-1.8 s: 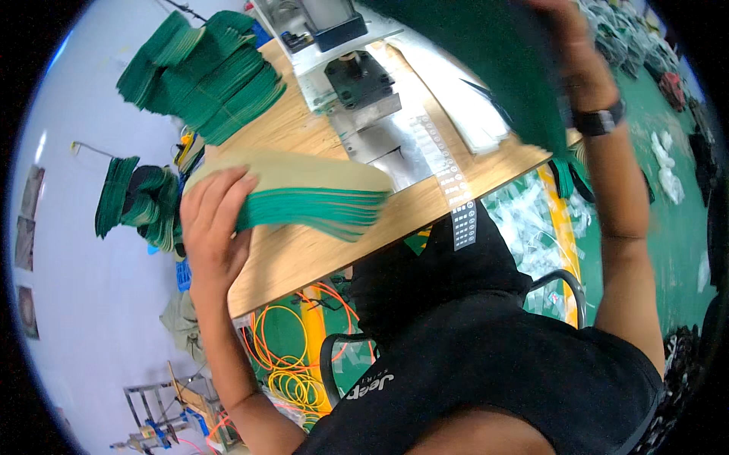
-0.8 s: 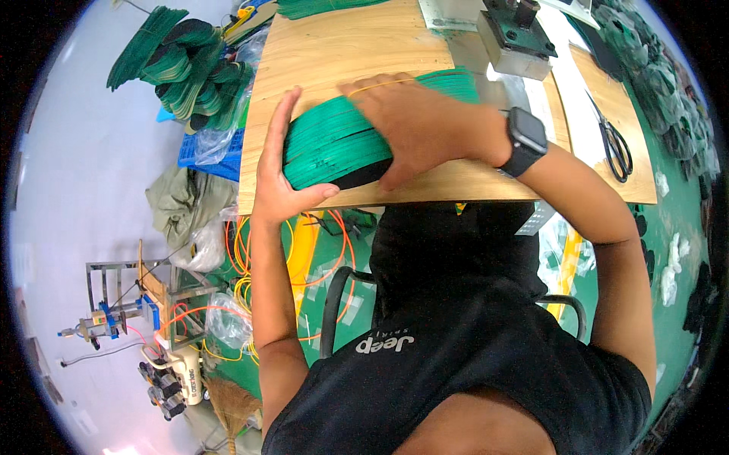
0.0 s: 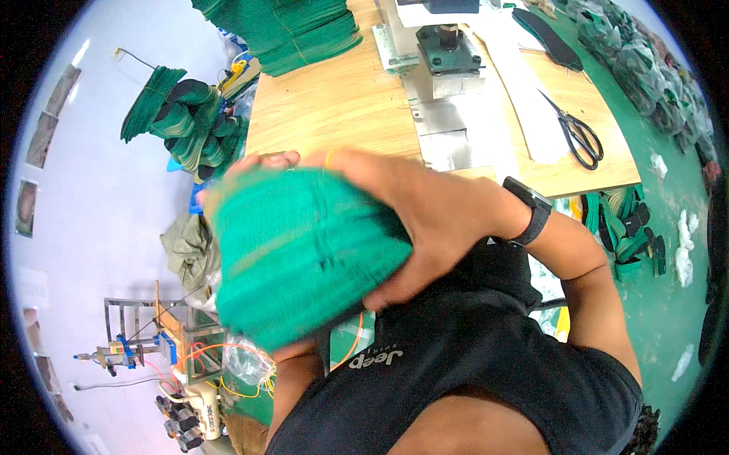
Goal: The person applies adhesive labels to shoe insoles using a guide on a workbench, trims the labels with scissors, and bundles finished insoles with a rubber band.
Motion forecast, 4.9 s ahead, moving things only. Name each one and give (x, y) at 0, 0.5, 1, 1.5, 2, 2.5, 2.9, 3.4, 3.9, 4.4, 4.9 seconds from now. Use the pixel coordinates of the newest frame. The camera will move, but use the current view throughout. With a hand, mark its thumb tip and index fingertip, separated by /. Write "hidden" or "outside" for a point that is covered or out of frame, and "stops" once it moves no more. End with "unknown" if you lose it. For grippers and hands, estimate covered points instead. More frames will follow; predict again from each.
bundle of green and black insoles with white logo: (313, 250) (375, 324) (452, 188) (571, 139) (629, 179) (541, 107) (639, 249) (664, 211) hidden hidden hidden
yellow rubber band: (329, 159) (364, 211) (492, 142) (591, 94) (636, 189) (562, 181) (637, 243) hidden hidden hidden hidden
stack of black-topped green insoles: (151, 100) (151, 100) (151, 100) (151, 100) (151, 100) (151, 100) (151, 100) (151, 100) (151, 100) (152, 95) (145, 66)
banded stack of beige-topped green insoles: (160, 106) (160, 106) (160, 106) (160, 106) (160, 106) (160, 106) (160, 106) (160, 106) (160, 106) (160, 100) (150, 77)
left hand: (201, 207)/(250, 155) (363, 201)/(390, 197) (337, 121)/(341, 125) (561, 88)/(566, 95) (554, 218)/(539, 133) (512, 143)/(530, 111) (605, 262)/(610, 216) (387, 132)/(392, 130) (149, 148)/(144, 154) (131, 116)/(141, 131) (115, 74)/(111, 92)
right hand: (378, 296)/(304, 173) (464, 344)/(345, 236) (495, 222)/(492, 100) (569, 178)/(614, 103) (664, 179)/(647, 119) (552, 253)/(569, 216) (655, 253)/(649, 226) (677, 202)/(676, 194) (393, 227)/(382, 173) (390, 235)/(380, 181) (366, 213)/(365, 146)

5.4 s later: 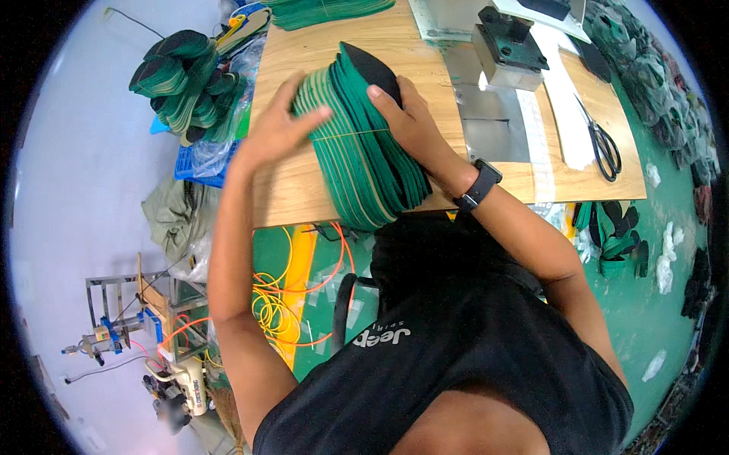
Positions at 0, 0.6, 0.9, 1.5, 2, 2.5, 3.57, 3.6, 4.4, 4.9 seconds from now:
stack of black-topped green insoles: (382, 131) (374, 133) (390, 119) (397, 112) (408, 119) (447, 152) (459, 140) (462, 145) (442, 139) (448, 144)
banded stack of beige-topped green insoles: (339, 148) (333, 135) (340, 145) (338, 144) (306, 61) (335, 77) stops
left hand: (328, 112)/(300, 72) (368, 138)/(305, 83) (355, 134)/(314, 84) (350, 128)/(329, 83) (294, 64)/(288, 45) (400, 153)/(437, 107) (398, 178)/(397, 111) (401, 182)/(400, 109) (390, 172)/(362, 125) (386, 181)/(374, 127)
right hand: (366, 95)/(380, 74) (364, 175)/(399, 112) (392, 158)/(408, 115) (396, 158)/(419, 112) (451, 156)/(455, 116) (478, 166)/(473, 130) (510, 165)/(522, 121) (512, 165)/(526, 122) (506, 176)/(514, 120) (500, 171)/(511, 111)

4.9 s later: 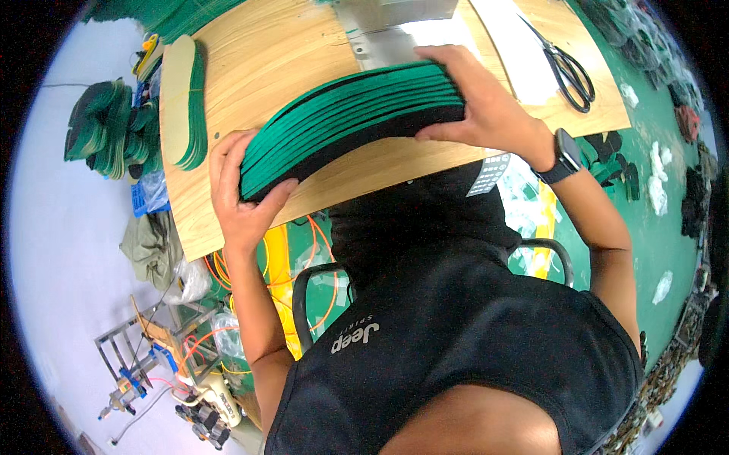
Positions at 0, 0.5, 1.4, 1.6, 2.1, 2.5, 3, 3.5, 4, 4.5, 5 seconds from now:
stack of black-topped green insoles: (347, 116) (347, 122) (343, 113) (347, 107) (356, 105) (356, 99) (351, 101) (357, 121) (342, 111) (349, 112) (355, 124)
left hand: (291, 180)/(252, 131) (252, 156)/(231, 123) (280, 178)/(246, 116) (281, 180)/(248, 111) (282, 177)/(249, 99) (170, 146)/(209, 90) (188, 133)/(221, 92) (283, 157)/(263, 108) (305, 168)/(249, 107) (295, 176)/(243, 130) (259, 141)/(249, 116)
right hand: (425, 129)/(418, 52) (433, 100)/(422, 67) (436, 120)/(439, 52) (437, 122)/(443, 55) (442, 120)/(443, 62) (441, 124)/(454, 39) (450, 81)/(448, 50) (445, 126)/(419, 70) (425, 130)/(412, 51) (438, 129)/(427, 63) (439, 121)/(423, 73)

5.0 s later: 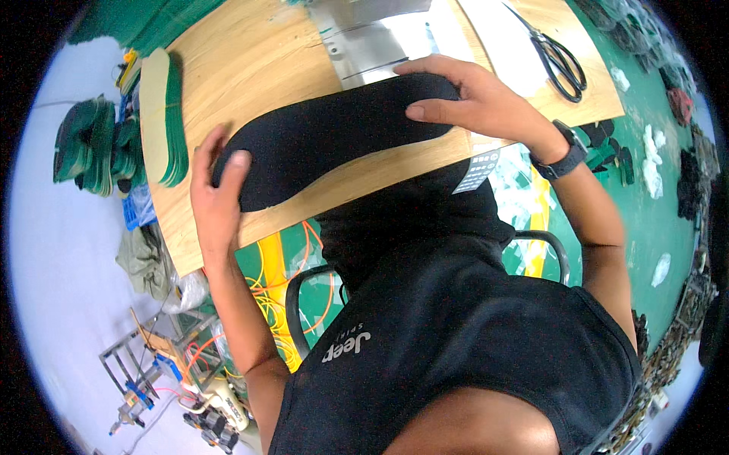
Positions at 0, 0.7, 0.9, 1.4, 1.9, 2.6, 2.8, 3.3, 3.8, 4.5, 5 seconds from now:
stack of black-topped green insoles: (330, 131) (333, 123) (330, 121) (326, 90) (318, 71) (314, 62) (314, 69) (314, 69) (314, 69) (314, 69) (308, 60)
translucent strip of white logo labels: (481, 162) (481, 162) (481, 162) (481, 162) (481, 162) (481, 162) (481, 162) (504, 161) (492, 187) (375, 153) (373, 86)
left hand: (236, 155)/(226, 129) (267, 209)/(222, 137) (264, 210)/(225, 136) (269, 169)/(211, 101) (263, 143)/(209, 79) (256, 122)/(208, 64) (242, 136)/(194, 83) (336, 104)/(344, 95) (443, 167)/(448, 144) (348, 116)/(364, 111) (290, 26)/(291, 14)
right hand: (420, 120)/(400, 71) (425, 137)/(422, 62) (426, 133)/(424, 61) (416, 82)/(417, 35) (401, 59)/(412, 23) (403, 50)/(413, 24) (425, 39)/(436, 14) (453, 44)/(457, 42) (453, 81)/(457, 74) (377, 171)/(391, 169) (370, 79)/(365, 105)

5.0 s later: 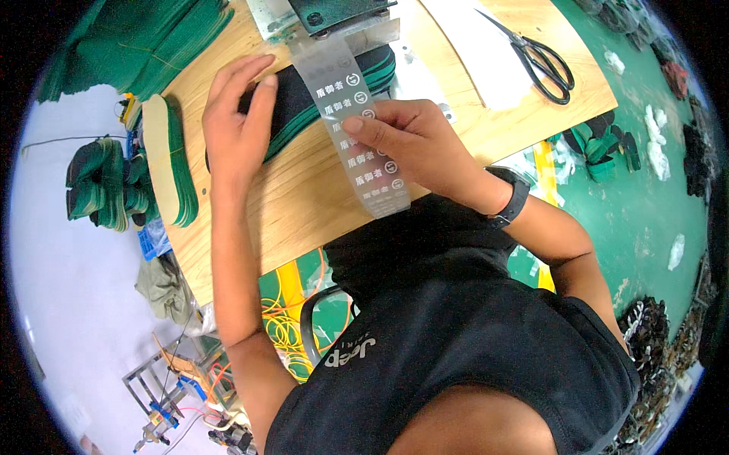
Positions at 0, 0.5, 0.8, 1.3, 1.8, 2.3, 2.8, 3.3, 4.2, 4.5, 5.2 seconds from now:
stack of black-topped green insoles: (294, 102) (300, 97) (297, 98) (305, 90) (312, 88) (308, 94) (309, 93) (313, 93) (312, 101) (309, 93) (318, 97)
translucent strip of white logo labels: (353, 127) (363, 124) (378, 127) (392, 127) (394, 118) (392, 125) (389, 122) (419, 113) (390, 132) (392, 129) (420, 121)
left hand: (271, 74)/(270, 60) (320, 106)/(307, 60) (317, 107)/(304, 60) (329, 102)/(308, 58) (325, 103)/(306, 59) (329, 106)/(301, 63) (324, 100)/(310, 68) (294, 90)/(288, 87) (284, 94)/(280, 84) (331, 102)/(307, 52) (302, 96)/(292, 83)
right hand: (349, 121)/(350, 143) (356, 96)/(347, 112) (363, 93)/(356, 109) (377, 81)/(365, 93) (382, 73)/(374, 87) (376, 74)/(370, 95) (381, 74)/(377, 96) (415, 57)/(406, 66) (373, 78)/(371, 94) (382, 72)/(378, 96) (415, 57)/(409, 72)

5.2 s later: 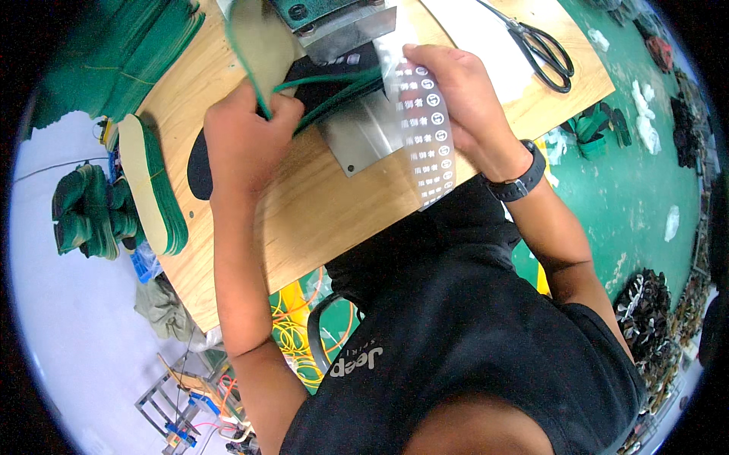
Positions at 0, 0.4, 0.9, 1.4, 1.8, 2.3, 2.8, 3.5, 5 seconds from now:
stack of black-topped green insoles: (302, 100) (286, 106) (294, 106) (300, 102) (297, 92) (290, 113) (293, 106) (292, 97) (296, 96)
translucent strip of white logo labels: (424, 123) (397, 125) (394, 129) (391, 133) (443, 129) (388, 138) (394, 135) (441, 134) (398, 136)
left hand: (285, 102)/(272, 88) (232, 88)/(235, 77) (235, 94)/(236, 89) (317, 116)/(284, 79) (307, 105)/(280, 79) (230, 91)/(237, 91) (243, 98)/(244, 97) (294, 107)/(268, 82) (313, 122)/(280, 80)
right hand: (410, 49)/(404, 66) (381, 69)/(376, 90) (375, 75)/(372, 97) (380, 67)/(377, 97) (441, 55)/(430, 67) (375, 77)/(374, 99) (377, 79)/(376, 104) (442, 59)/(430, 73) (383, 68)/(387, 102)

